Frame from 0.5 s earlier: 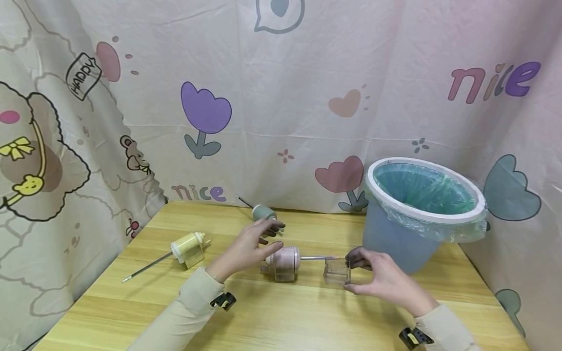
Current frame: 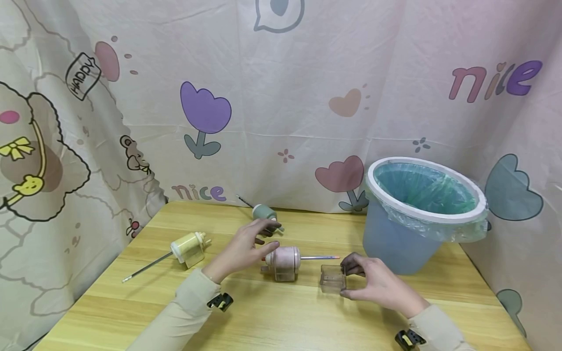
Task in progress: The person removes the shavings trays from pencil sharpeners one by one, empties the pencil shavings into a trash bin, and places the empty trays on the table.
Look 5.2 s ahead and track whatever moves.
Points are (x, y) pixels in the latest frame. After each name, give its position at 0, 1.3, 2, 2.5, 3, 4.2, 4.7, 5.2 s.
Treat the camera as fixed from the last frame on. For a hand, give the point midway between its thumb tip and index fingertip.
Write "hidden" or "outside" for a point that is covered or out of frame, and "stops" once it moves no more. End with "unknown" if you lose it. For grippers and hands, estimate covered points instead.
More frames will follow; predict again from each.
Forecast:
left hand: (273, 236) (264, 237) (259, 235) (258, 232) (258, 228) (260, 218) (262, 216) (264, 213)
right hand: (336, 285) (334, 289) (335, 289) (335, 289) (341, 281) (332, 244) (322, 236) (314, 231)

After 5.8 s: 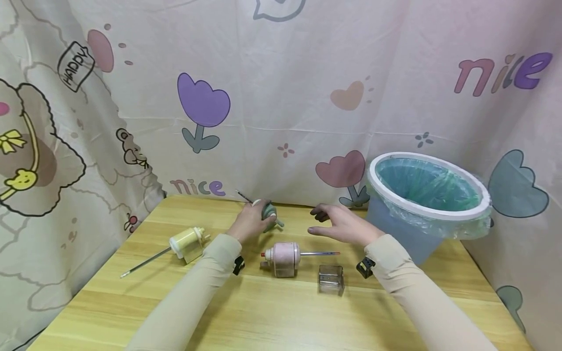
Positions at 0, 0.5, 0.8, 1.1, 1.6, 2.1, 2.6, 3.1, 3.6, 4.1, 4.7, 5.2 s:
green pencil sharpener with pencil: (268, 214) (268, 214) (268, 214) (269, 215) (269, 215) (267, 217) (261, 221) (257, 225) stops
left hand: (266, 209) (267, 208) (266, 204) (267, 204) (267, 205) (264, 205) (259, 211) (257, 222) (255, 228) (251, 232) (256, 226) (247, 228)

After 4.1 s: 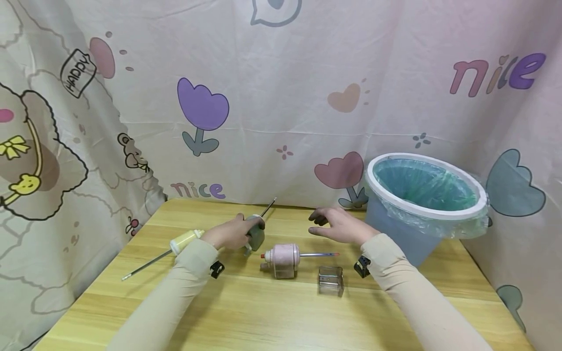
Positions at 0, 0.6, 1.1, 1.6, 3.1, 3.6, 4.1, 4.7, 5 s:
green pencil sharpener with pencil: (255, 232) (255, 230) (255, 228) (254, 220) (291, 220) (300, 225) (306, 227) stops
clear greenish shavings tray: hidden hidden hidden hidden (305, 233) (314, 238) (318, 240) stops
left hand: (251, 234) (256, 228) (247, 229) (247, 218) (286, 219) (297, 226) (302, 228) stops
right hand: (304, 227) (305, 226) (309, 226) (312, 226) (309, 228) (310, 233) (313, 235) stops

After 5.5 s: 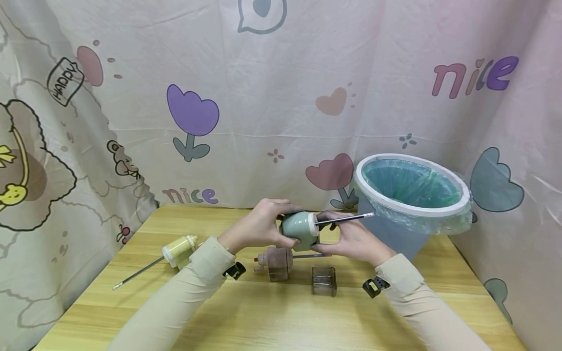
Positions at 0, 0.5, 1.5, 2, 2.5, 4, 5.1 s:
green pencil sharpener with pencil: (299, 229) (298, 228) (291, 224) (288, 222) (284, 221) (264, 222) (256, 225)
clear greenish shavings tray: (312, 240) (312, 238) (313, 232) (314, 232) (312, 232) (318, 231) (323, 230)
left hand: (297, 229) (295, 228) (288, 226) (286, 224) (282, 222) (260, 222) (250, 225)
right hand: (308, 236) (308, 235) (310, 233) (315, 231) (319, 231) (320, 231) (326, 230)

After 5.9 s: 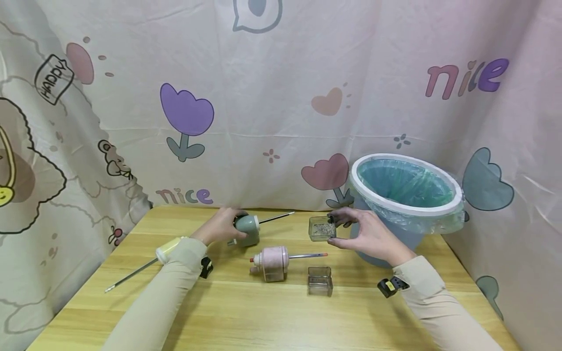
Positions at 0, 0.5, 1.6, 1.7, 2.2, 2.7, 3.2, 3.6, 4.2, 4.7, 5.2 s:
clear greenish shavings tray: (322, 229) (324, 229) (342, 218) (351, 215) (393, 198) (415, 188) (420, 184) (421, 182) stops
left hand: (241, 228) (241, 228) (289, 209) (296, 208) (335, 213) (354, 208) (362, 208) (366, 207) (365, 208) (367, 200) (368, 196)
right hand: (325, 228) (327, 229) (346, 222) (356, 220) (400, 203) (427, 193) (431, 188) (430, 184) (429, 182) stops

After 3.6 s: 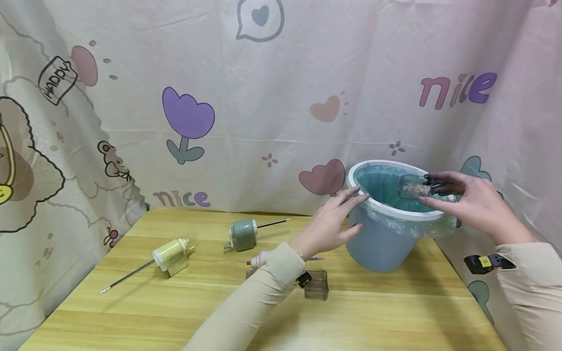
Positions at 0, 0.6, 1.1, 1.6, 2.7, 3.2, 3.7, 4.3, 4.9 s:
right hand: (424, 189) (423, 187) (423, 186) (423, 184) (412, 186) (408, 190) stops

